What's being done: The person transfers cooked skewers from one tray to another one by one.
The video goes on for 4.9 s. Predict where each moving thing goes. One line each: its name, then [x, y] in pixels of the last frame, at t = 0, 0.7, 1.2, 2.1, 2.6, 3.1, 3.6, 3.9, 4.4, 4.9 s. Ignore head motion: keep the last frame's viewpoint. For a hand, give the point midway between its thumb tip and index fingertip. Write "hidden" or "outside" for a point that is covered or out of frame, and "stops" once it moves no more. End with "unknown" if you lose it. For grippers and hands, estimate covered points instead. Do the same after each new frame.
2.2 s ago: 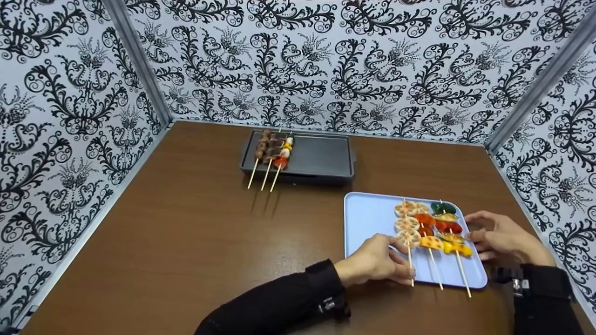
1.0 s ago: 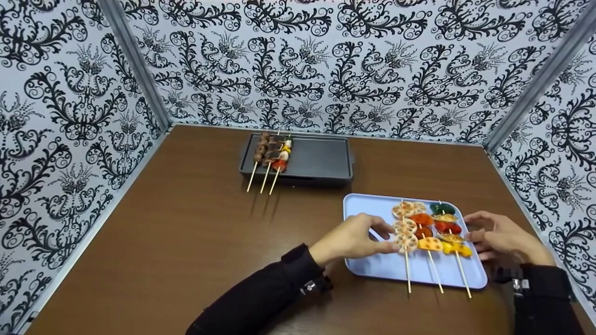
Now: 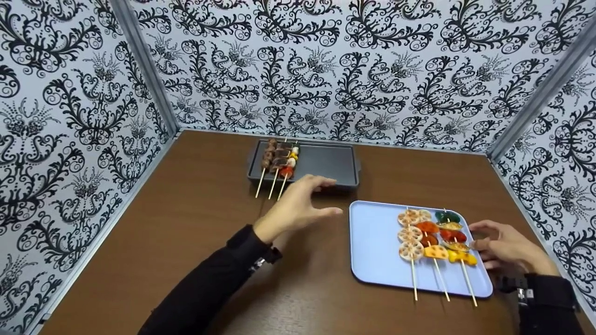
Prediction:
brown meatball skewer: [266, 161] [266, 161] [266, 161] [267, 160] [266, 155] [273, 150] [292, 158] [303, 164] [318, 173] [330, 183]
left hand: [339, 199] [274, 177] [260, 177] [267, 186] [265, 182] [272, 181] [289, 192] [299, 199] [312, 208] [324, 218]

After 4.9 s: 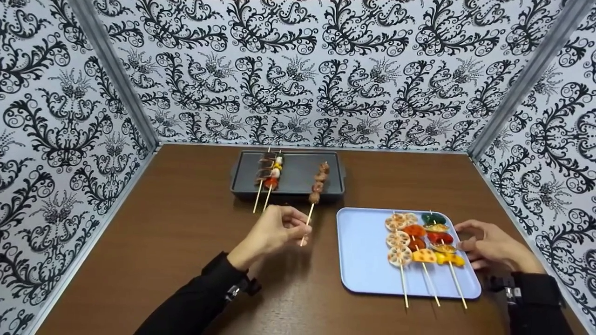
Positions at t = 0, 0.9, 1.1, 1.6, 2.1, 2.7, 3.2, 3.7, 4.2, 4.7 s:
brown meatball skewer: [316, 194] [333, 206] [340, 211] [351, 219] [360, 226] [370, 233] [379, 242] stops
left hand: [311, 230] [329, 243] [335, 248] [344, 256] [353, 264] [368, 271] [381, 280] [388, 283] [386, 284] [377, 274]

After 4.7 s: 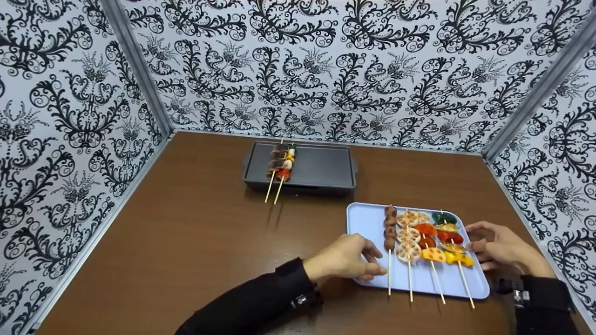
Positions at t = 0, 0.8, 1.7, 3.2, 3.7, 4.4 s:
left hand: [385, 268] [353, 221] [292, 184] [273, 185] [273, 190] [270, 189]

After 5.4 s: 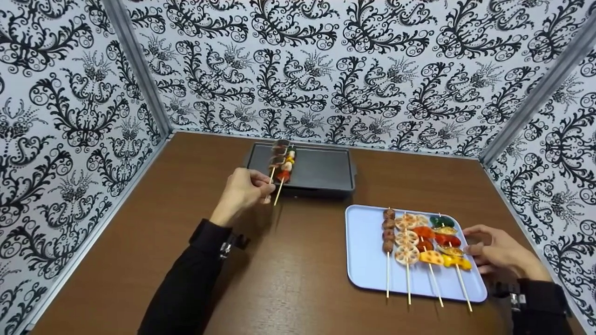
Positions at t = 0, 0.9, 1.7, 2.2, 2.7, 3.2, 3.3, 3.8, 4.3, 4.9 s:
dark sliced meat skewer: [276, 162] [300, 171] [327, 189] [343, 206] [357, 226] [369, 232] [370, 232] [377, 238] stops
left hand: [274, 189] [295, 200] [320, 220] [334, 239] [347, 256] [366, 265] [369, 266] [379, 270] [382, 273] [374, 259]

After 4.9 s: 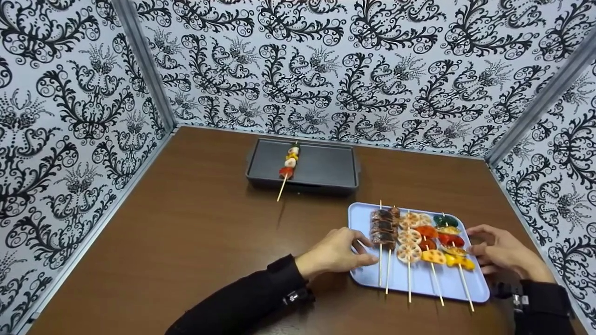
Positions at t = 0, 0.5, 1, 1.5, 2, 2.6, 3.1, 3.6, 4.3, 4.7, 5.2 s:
left hand: [377, 256] [357, 229] [340, 206] [314, 188] [299, 188] [292, 184] [291, 189] [294, 189] [294, 189] [294, 186] [293, 195]

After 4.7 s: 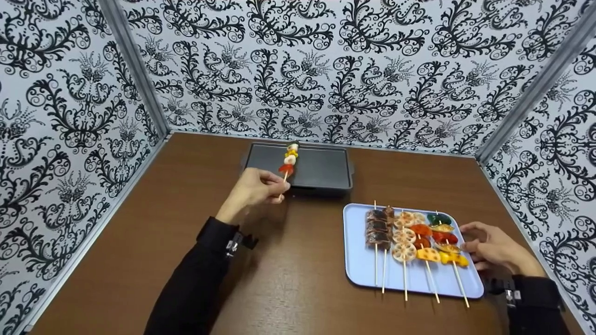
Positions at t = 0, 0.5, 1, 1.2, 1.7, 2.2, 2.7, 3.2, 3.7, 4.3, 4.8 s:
colorful vegetable skewer with white pieces: [287, 168] [283, 175] [297, 188] [302, 193] [317, 204] [333, 215] [344, 224] [353, 233] [358, 240] [357, 245] [357, 246]
left hand: [288, 189] [287, 198] [301, 211] [306, 216] [321, 228] [335, 241] [347, 254] [355, 262] [361, 268] [362, 272] [363, 274]

